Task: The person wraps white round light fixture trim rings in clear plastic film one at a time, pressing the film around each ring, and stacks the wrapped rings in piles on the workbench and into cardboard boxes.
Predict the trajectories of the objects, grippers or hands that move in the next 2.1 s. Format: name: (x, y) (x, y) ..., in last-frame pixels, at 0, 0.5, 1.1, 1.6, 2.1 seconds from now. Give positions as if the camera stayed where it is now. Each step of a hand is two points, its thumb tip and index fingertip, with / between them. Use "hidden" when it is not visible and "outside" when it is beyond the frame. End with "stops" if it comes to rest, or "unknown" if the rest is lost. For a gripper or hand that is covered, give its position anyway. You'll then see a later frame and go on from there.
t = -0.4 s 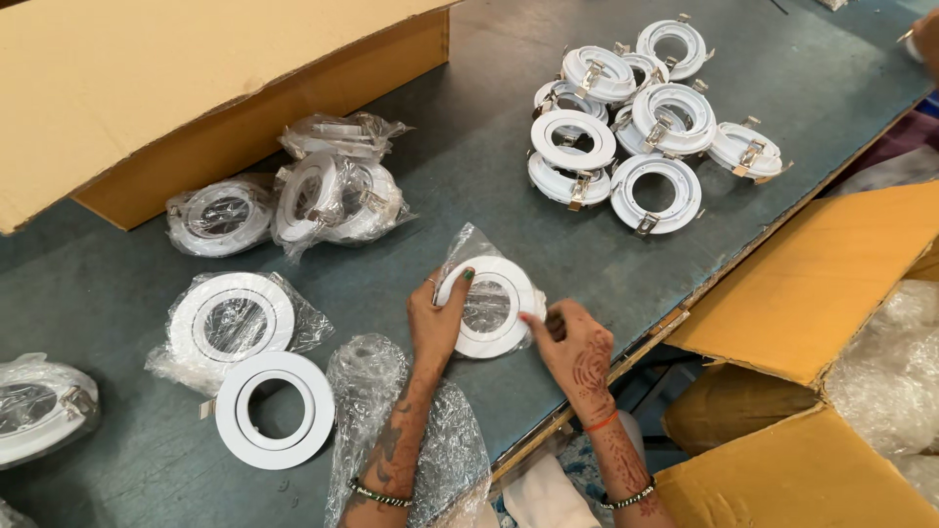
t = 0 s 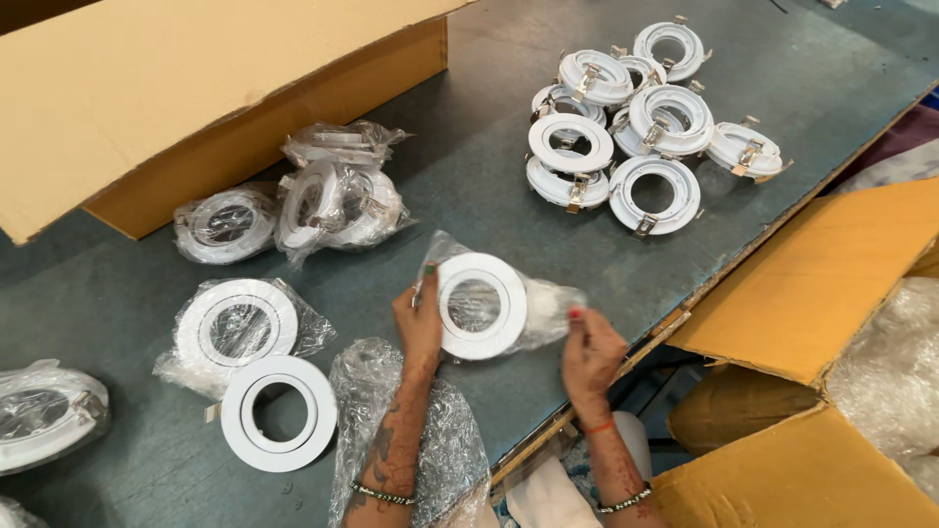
white round trim ring: (475, 305) (470, 299) (462, 301) (499, 322) (481, 311)
clear plastic bag: (506, 304) (498, 298) (491, 300) (537, 308) (515, 299)
left hand: (433, 270)/(446, 280) (415, 266)/(435, 282) (413, 266)/(430, 283) (452, 276)/(468, 299) (433, 270)/(450, 285)
right hand: (571, 308)/(572, 329) (583, 312)/(584, 287) (586, 313)/(592, 274) (605, 282)/(613, 266) (570, 317)/(563, 302)

